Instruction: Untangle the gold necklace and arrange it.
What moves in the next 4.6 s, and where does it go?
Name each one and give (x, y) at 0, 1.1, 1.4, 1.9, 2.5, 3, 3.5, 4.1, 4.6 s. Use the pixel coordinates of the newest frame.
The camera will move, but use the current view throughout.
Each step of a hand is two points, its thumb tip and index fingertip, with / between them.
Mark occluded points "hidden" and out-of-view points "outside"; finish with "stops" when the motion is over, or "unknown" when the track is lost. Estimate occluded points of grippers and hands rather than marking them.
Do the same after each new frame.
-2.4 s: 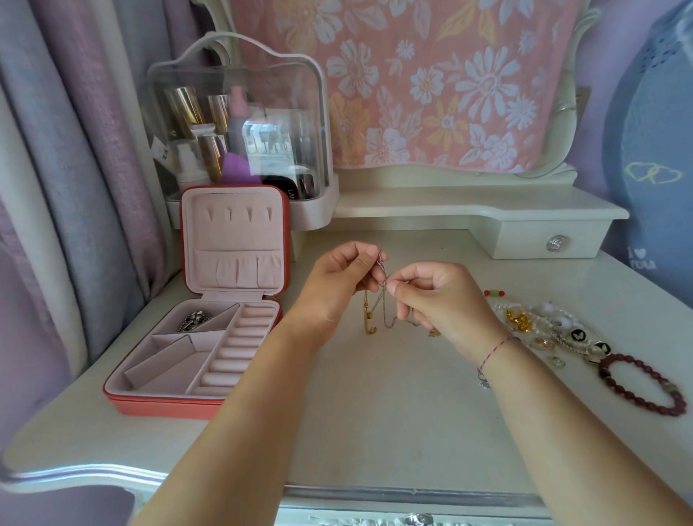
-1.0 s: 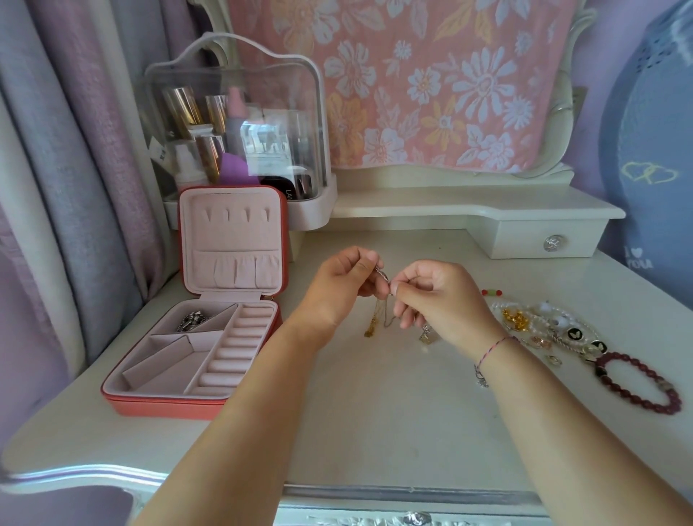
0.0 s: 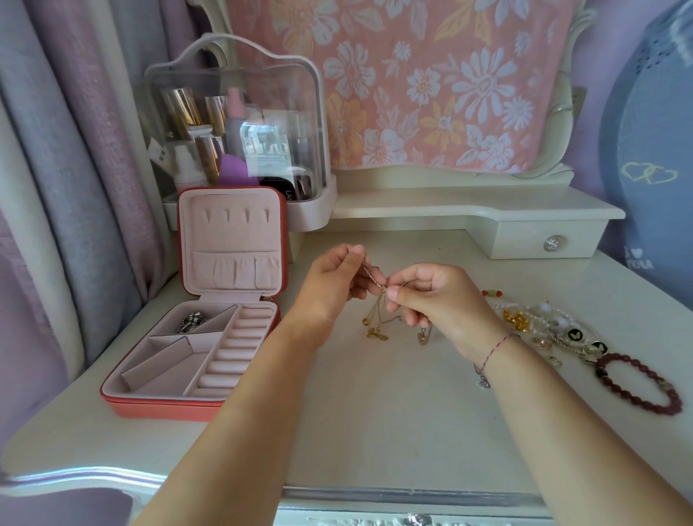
gold necklace with ball bead: (376, 308) (392, 307) (393, 302) (393, 302) (393, 304) (397, 304) (398, 308) (394, 299) (380, 297)
left hand: (358, 249)/(368, 265) (390, 272)/(397, 287) (393, 278)/(394, 284) (387, 271)/(393, 276) (390, 281)/(394, 287) (384, 277)/(388, 283) (403, 284)/(405, 272) (386, 271)/(389, 282) (369, 263)/(371, 267)
right hand: (387, 290)/(386, 287) (393, 281)/(392, 279) (397, 280)/(395, 276) (402, 275)/(399, 276) (398, 288)/(397, 288) (408, 288)/(406, 290) (402, 275)/(405, 278) (416, 281)/(419, 275) (419, 267)/(414, 262)

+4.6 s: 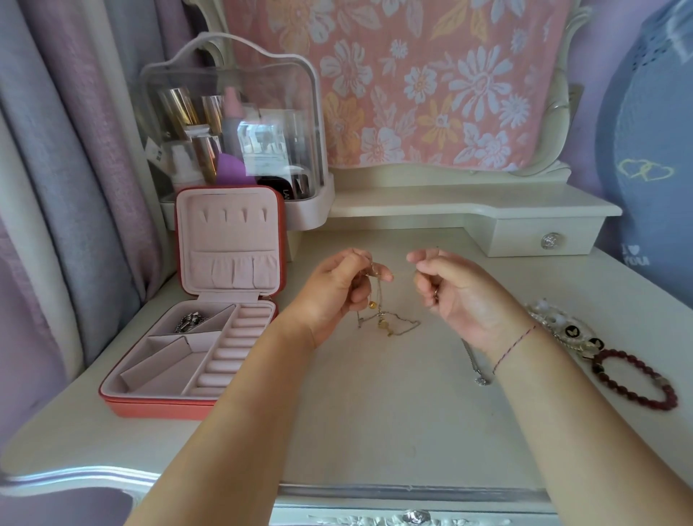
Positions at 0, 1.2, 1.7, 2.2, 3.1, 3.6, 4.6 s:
gold necklace with ball bead: (378, 295) (407, 284) (409, 296) (412, 289) (389, 295) (396, 300) (397, 302)
left hand: (367, 261)/(369, 265) (360, 264)/(354, 267) (379, 298)/(389, 281) (385, 275)/(384, 275) (384, 268)/(387, 269) (392, 271)/(395, 272) (384, 261)/(389, 263)
right hand: (416, 265)/(411, 260) (480, 232)/(444, 207) (478, 232)/(446, 208) (472, 228)/(443, 217) (389, 305)/(389, 303) (381, 313)/(379, 304) (395, 293)/(381, 298)

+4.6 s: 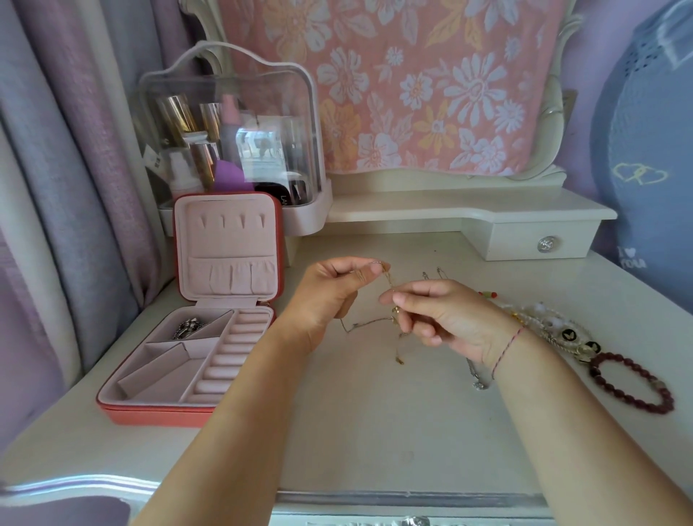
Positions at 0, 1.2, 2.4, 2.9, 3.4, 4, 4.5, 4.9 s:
gold necklace with ball bead: (394, 307) (391, 322) (388, 338) (384, 296) (456, 273) (432, 307) (435, 324) (434, 324)
left hand: (381, 266)/(386, 268) (375, 270)/(385, 273) (371, 253)/(389, 266) (424, 227)/(427, 228) (449, 172)/(450, 177) (410, 243)/(411, 244) (422, 274)/(413, 277) (425, 276)/(415, 276)
right hand: (392, 297)/(379, 303) (394, 276)/(415, 302) (403, 250)/(377, 245) (417, 199)/(414, 189) (430, 328)/(423, 328) (455, 359)/(448, 346) (455, 354)/(455, 365) (458, 358)/(455, 364)

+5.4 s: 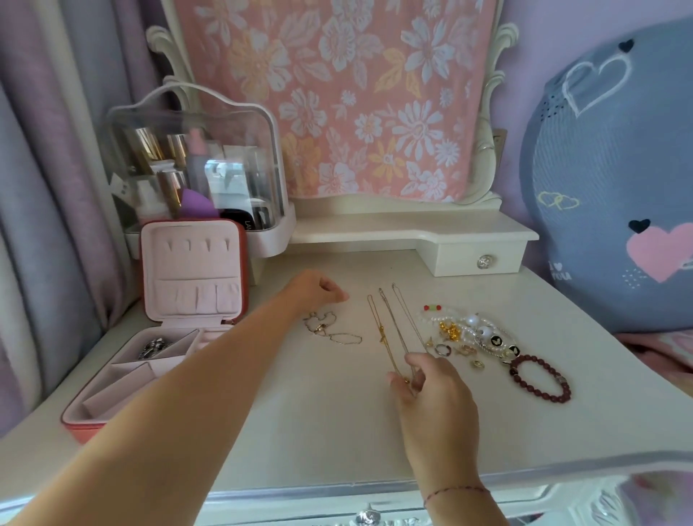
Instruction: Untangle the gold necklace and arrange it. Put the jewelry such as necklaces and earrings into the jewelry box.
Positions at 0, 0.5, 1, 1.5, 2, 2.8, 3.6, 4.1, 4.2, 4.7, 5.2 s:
rose-gold pendant necklace: (329, 330) (330, 328) (326, 329) (332, 351) (342, 356) (361, 341) (355, 351) stops
red jewelry box with pink lining: (177, 336) (177, 336) (177, 336) (177, 336) (177, 336) (177, 336) (177, 336) (172, 339) (185, 337) (267, 334) (289, 332)
left hand: (349, 297)/(342, 297) (331, 333)/(320, 326) (313, 339)/(311, 338) (317, 323)/(315, 339) (355, 290)/(350, 299) (362, 277)/(355, 283) (219, 298)/(226, 283) (119, 324)/(158, 337) (130, 329)/(172, 341) (228, 329)/(260, 331) (216, 306)/(236, 310)
right hand: (393, 364)/(403, 347) (321, 357)/(335, 328) (346, 328)/(344, 328) (353, 331)/(337, 311) (323, 439)/(341, 398) (346, 425)/(369, 423) (226, 408)/(264, 339) (172, 407)/(185, 364) (183, 399)/(196, 359) (278, 389)/(296, 351) (335, 340)/(343, 320)

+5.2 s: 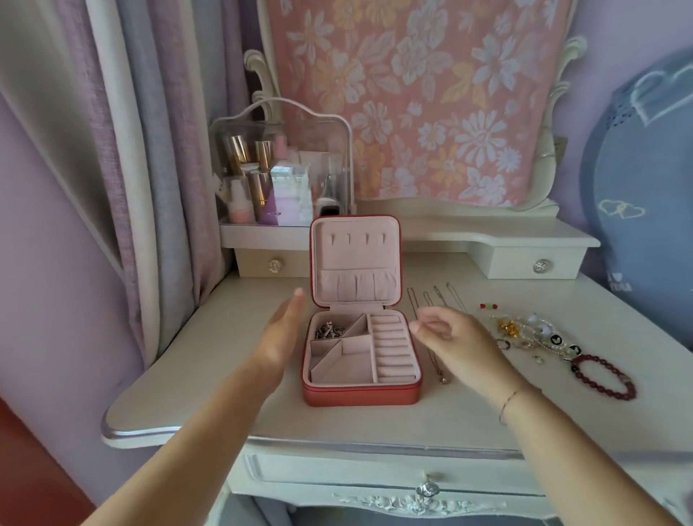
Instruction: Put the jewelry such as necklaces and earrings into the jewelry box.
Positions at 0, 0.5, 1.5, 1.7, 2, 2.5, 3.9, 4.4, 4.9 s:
rose-gold pendant necklace: (428, 345) (428, 345) (425, 337) (424, 329) (413, 313) (422, 281) (325, 298) (334, 259) (335, 262)
left hand: (301, 288)/(312, 295) (310, 278)/(328, 289) (303, 277)/(325, 284) (303, 276)/(326, 284) (320, 260)/(316, 258) (383, 244)/(384, 246) (318, 232)/(317, 238) (326, 260)/(329, 271) (338, 257)/(344, 259)
right hand: (409, 323)/(412, 308) (410, 285)/(413, 281) (408, 280)/(414, 288) (417, 264)/(416, 274) (412, 254)/(409, 257) (388, 229)/(382, 228) (353, 238)/(358, 255) (332, 281)/(330, 286) (329, 292)/(336, 280)

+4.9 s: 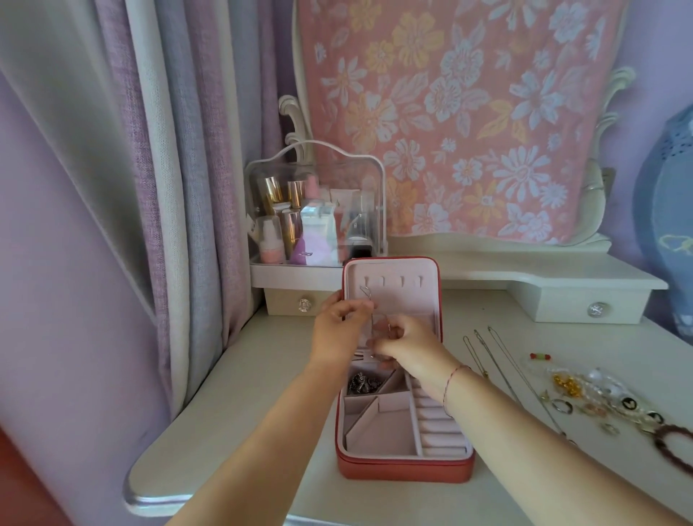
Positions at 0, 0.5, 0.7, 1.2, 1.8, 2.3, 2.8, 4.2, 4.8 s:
gold necklace with ball bead: (475, 357) (475, 357) (475, 357) (475, 357) (475, 357) (475, 357) (475, 357) (491, 384) (477, 367)
rose-gold pendant necklace: (371, 311) (371, 315) (386, 309) (392, 332) (370, 305) (362, 302) stops
left hand: (372, 302)/(378, 305) (361, 311)/(362, 299) (359, 325)/(363, 310) (358, 322)/(361, 320) (354, 322)/(359, 316) (349, 330)/(357, 324) (357, 319)/(343, 294) (357, 310)/(349, 302) (356, 303)/(340, 286)
right hand: (363, 341)/(370, 327) (375, 338)/(374, 342) (391, 326)/(393, 336) (409, 373)/(417, 388) (380, 290)/(376, 295) (367, 287)/(362, 289) (432, 299)/(425, 297) (469, 325)/(468, 335) (472, 297)/(467, 311)

